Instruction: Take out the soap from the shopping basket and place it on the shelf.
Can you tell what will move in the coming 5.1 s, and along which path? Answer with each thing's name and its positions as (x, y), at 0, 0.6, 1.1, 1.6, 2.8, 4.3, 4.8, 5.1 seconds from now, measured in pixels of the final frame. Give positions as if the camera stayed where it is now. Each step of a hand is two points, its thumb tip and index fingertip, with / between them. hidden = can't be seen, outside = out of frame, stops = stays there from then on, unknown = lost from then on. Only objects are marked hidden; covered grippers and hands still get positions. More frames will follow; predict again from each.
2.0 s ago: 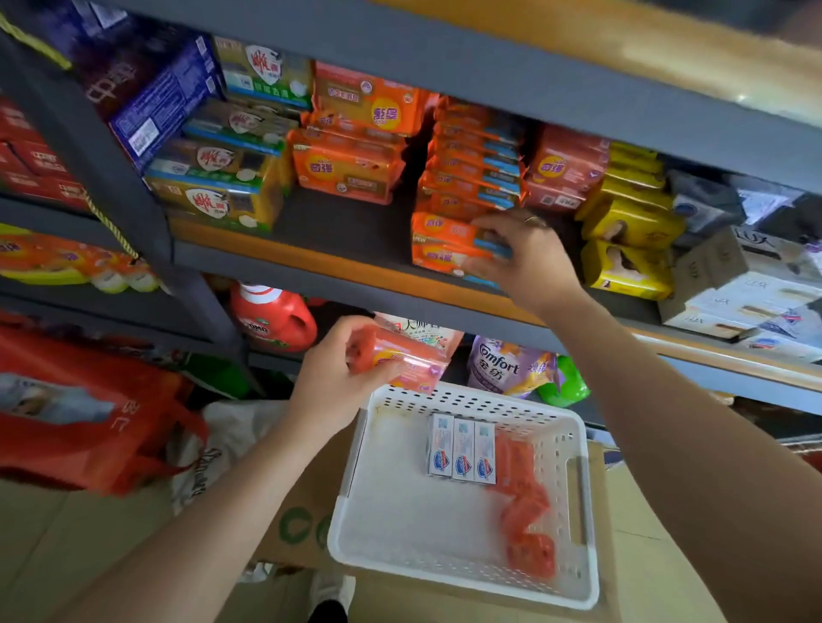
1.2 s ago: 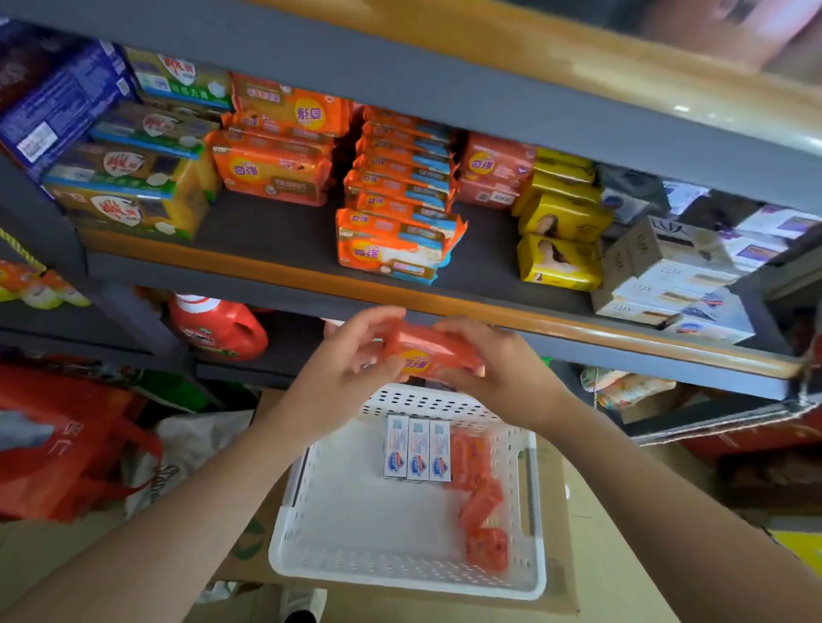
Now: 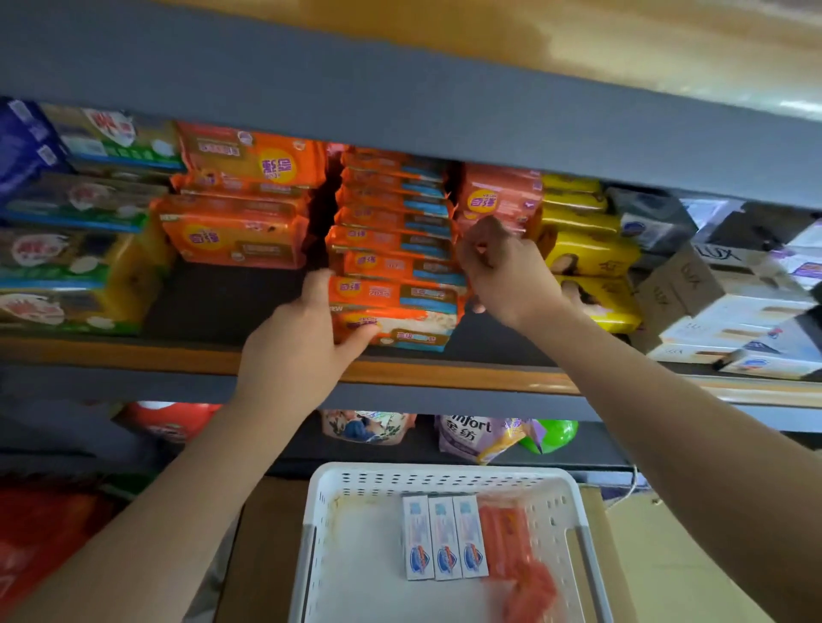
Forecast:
orange and blue soap packs: (394, 312) (374, 305) stops
pink wrapped soap bar: (470, 244) (488, 264) stops
pink wrapped soap bar: (530, 593) (530, 593) outside outside (493, 586) (525, 311) (505, 293) (502, 290)
pink wrapped soap bar: (495, 540) (495, 540) (495, 540) (505, 546) (395, 555) (472, 350) (468, 341) (461, 336)
left hand: (378, 315)/(328, 264) (386, 354)/(367, 296) outside/(459, 599) (498, 578)/(494, 527) (412, 533)/(413, 527) (478, 360)/(451, 314) (472, 351)/(447, 311) (465, 349)/(434, 302)
right hand: (458, 237)/(459, 240) (531, 306)/(545, 306) (523, 606)/(514, 601) outside/(557, 588) (519, 584)/(460, 547) (501, 317)/(484, 285) (501, 310)/(513, 273) (508, 258)/(497, 255)

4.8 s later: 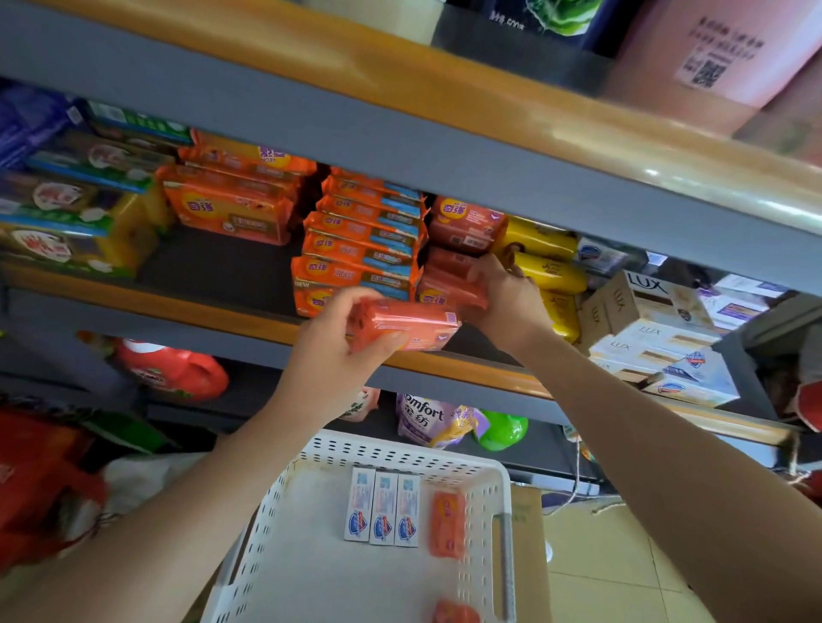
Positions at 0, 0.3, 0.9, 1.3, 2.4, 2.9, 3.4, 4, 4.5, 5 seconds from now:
pink wrapped soap bar: (452, 290) (450, 288) (453, 292) (453, 266) (467, 290) stops
pink wrapped soap bar: (406, 325) (404, 321) (436, 322) (457, 316) (458, 326) stops
pink wrapped soap bar: (447, 524) (447, 524) (447, 524) (447, 524) (447, 524) (456, 526) (446, 516) (432, 500) (427, 411) (449, 428)
pink wrapped soap bar: (456, 613) (456, 613) hidden hidden outside outside (485, 555) (504, 497) (531, 372) (474, 369)
left hand: (406, 333)/(390, 296) (403, 331)/(385, 289) (419, 353)/(411, 310) (433, 343)/(426, 305) (450, 461)/(450, 462) (443, 530)/(458, 495) (440, 521)/(459, 507) (430, 513)/(427, 469) (427, 440)/(421, 382) (428, 442)/(454, 404)
right hand: (455, 307)/(471, 276) (467, 262)/(461, 257) (469, 247)/(474, 230) (456, 289)/(451, 257) (470, 608)/(461, 595) (452, 593)/(449, 572) (486, 583)/(498, 533) (501, 498)/(484, 490) (509, 357)/(543, 343) (482, 333)/(477, 347)

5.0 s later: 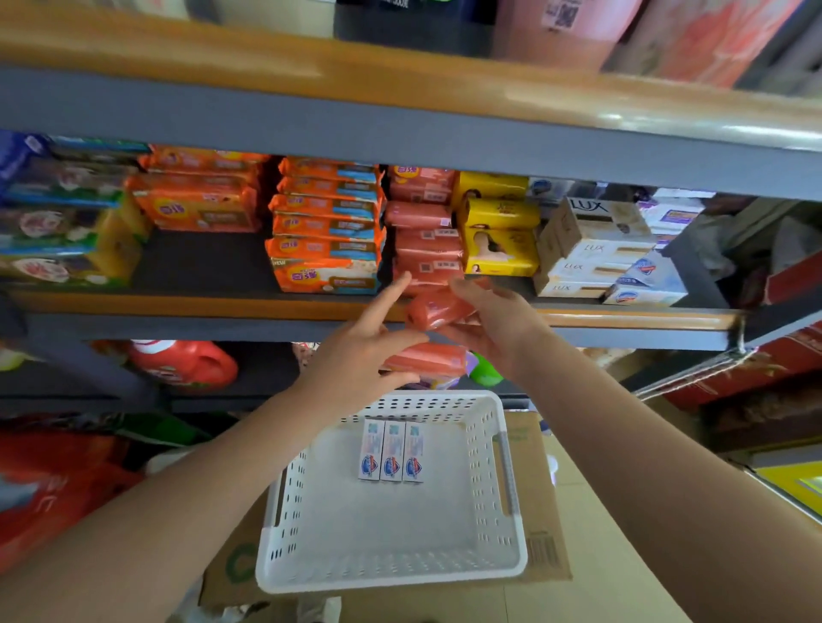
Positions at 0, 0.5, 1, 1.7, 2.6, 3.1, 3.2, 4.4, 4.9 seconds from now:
pink wrapped soap bar: (430, 271) (430, 271) (430, 271) (419, 274) (411, 244) (414, 248) (416, 247) (429, 245) (429, 245)
pink wrapped soap bar: (425, 360) (361, 389) (374, 369) (379, 355) (372, 352) (375, 360) (376, 358) (365, 348) (414, 290)
pink wrapped soap bar: (441, 308) (371, 343) (382, 326) (383, 315) (377, 314) (384, 322) (384, 320) (416, 258) (412, 267)
left hand: (413, 377)/(430, 342) (347, 417)/(365, 374) (368, 399)/(380, 353) (379, 376)/(387, 333) (372, 373)/(380, 328) (375, 379)/(387, 339) (378, 379)/(388, 337) (373, 370)/(367, 323) (392, 310)/(385, 282)
right hand: (445, 277)/(446, 291) (462, 249)/(440, 240) (431, 234)/(421, 209) (421, 287)/(414, 256) (441, 253)/(425, 224) (436, 247)/(419, 205) (427, 247)/(430, 198) (423, 267)/(430, 234) (431, 304)/(424, 268)

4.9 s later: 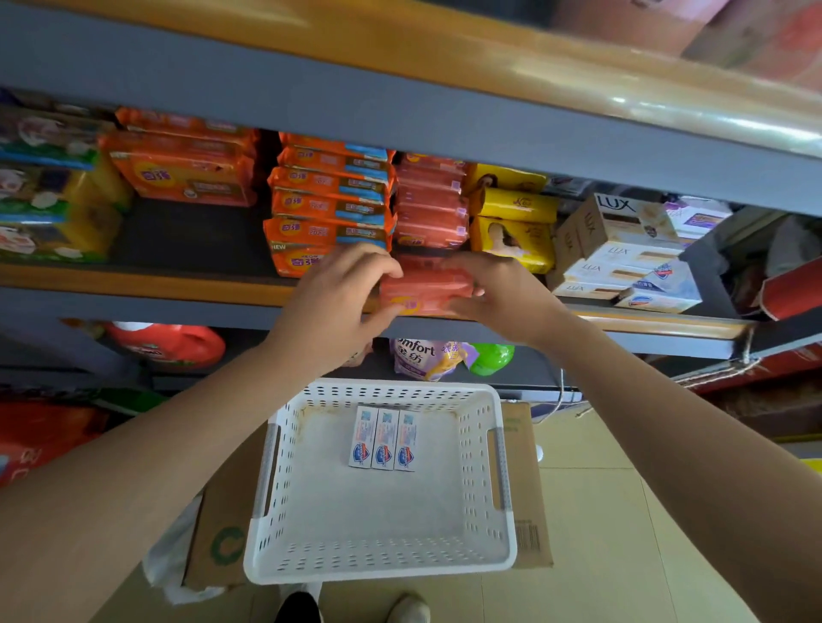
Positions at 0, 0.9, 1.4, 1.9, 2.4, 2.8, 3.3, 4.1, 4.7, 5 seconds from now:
pink wrapped soap bar: (426, 286) (510, 283) (474, 285) (430, 279) stops
pink wrapped soap bar: (424, 259) (449, 267) (445, 254) (449, 251) (442, 254) (433, 258) stops
white Safeguard soap box: (406, 439) (406, 439) (406, 439) (406, 439) (406, 439) (406, 439) (406, 439) (420, 444) (453, 435) (572, 392)
white Safeguard soap box: (362, 437) (362, 437) (362, 437) (362, 437) (362, 437) (362, 437) (362, 437) (361, 430) (358, 429) (453, 409)
left hand: (403, 308)/(395, 276) (418, 266)/(431, 236) (419, 231)/(424, 219) (444, 255)/(435, 226) (412, 272)/(436, 219) (400, 284)/(425, 242) (344, 437)/(361, 420) (371, 446)/(357, 421) (357, 437)/(343, 412) (451, 424)/(446, 374)
right hand: (442, 301)/(436, 261) (526, 293)/(520, 260) (492, 296)/(486, 262) (452, 268)/(474, 244) (445, 274)/(457, 227) (468, 266)/(489, 225) (419, 445)/(422, 412) (417, 442)/(433, 406) (443, 437)/(462, 428) (558, 387)/(588, 383)

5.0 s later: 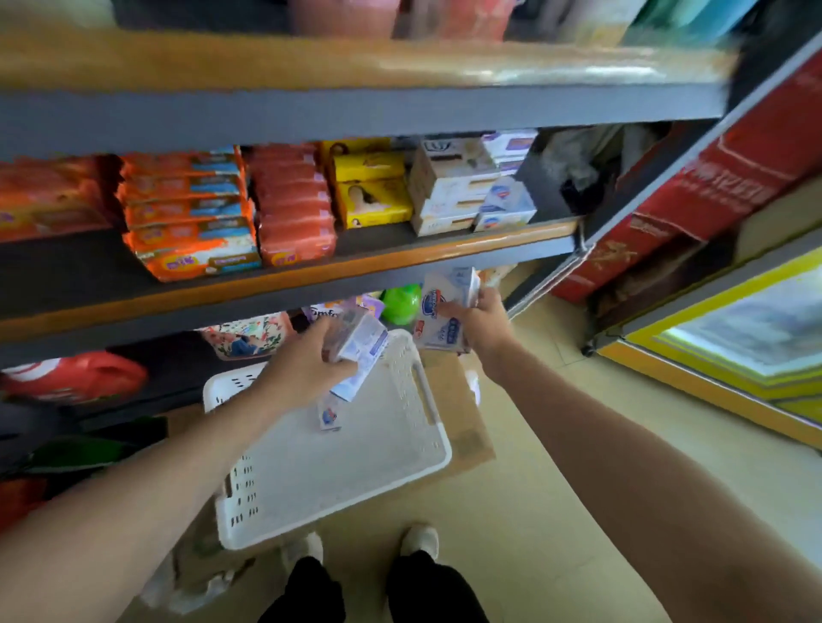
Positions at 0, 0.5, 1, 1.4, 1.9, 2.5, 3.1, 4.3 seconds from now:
white Safeguard soap box: (446, 308) (534, 200) (537, 179) (537, 179) (537, 179) (529, 182) (520, 194) (509, 202)
white Safeguard soap box: (357, 351) (462, 269) (509, 267) (540, 221) (533, 166) (522, 161) stops
left hand: (355, 362)/(345, 324) (452, 285)/(443, 247) (460, 306)/(479, 256) (525, 257)/(511, 224) (500, 224)/(479, 213) (497, 198)/(474, 212) (489, 196)/(467, 198) (487, 205)/(471, 210)
right hand: (435, 308)/(459, 298) (530, 188)/(544, 204) (527, 202)/(516, 226) (546, 212)/(543, 209) (548, 152)/(547, 165) (539, 198)/(534, 149) (538, 183)/(527, 144) (544, 181)/(537, 151)

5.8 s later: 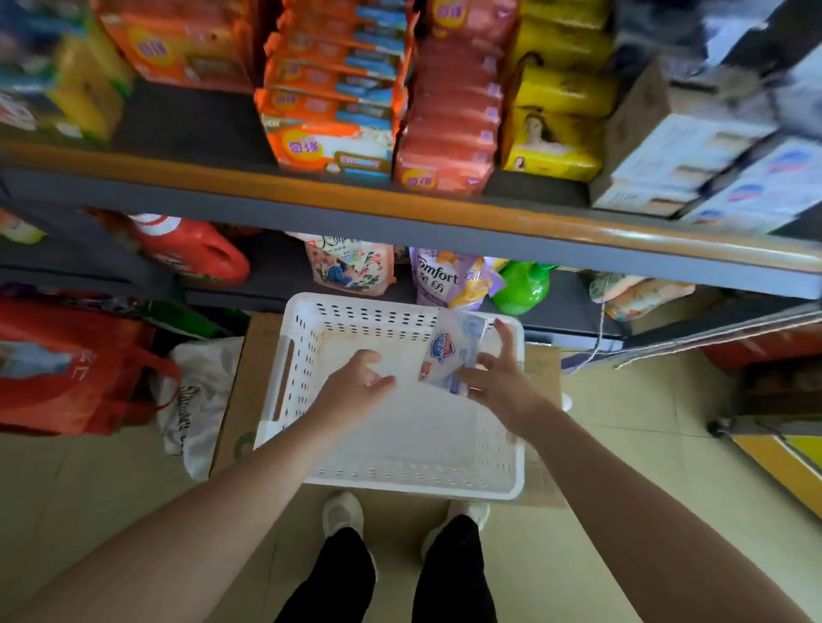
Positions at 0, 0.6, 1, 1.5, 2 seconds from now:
white Safeguard soap box: (452, 351) (718, 291) outside outside outside
left hand: (397, 373)/(384, 354) (695, 269)/(697, 268) (775, 166)/(765, 150) (810, 146)/(796, 125) (812, 123)/(773, 127)
right hand: (455, 376)/(485, 321) (751, 345)/(780, 277) outside outside outside

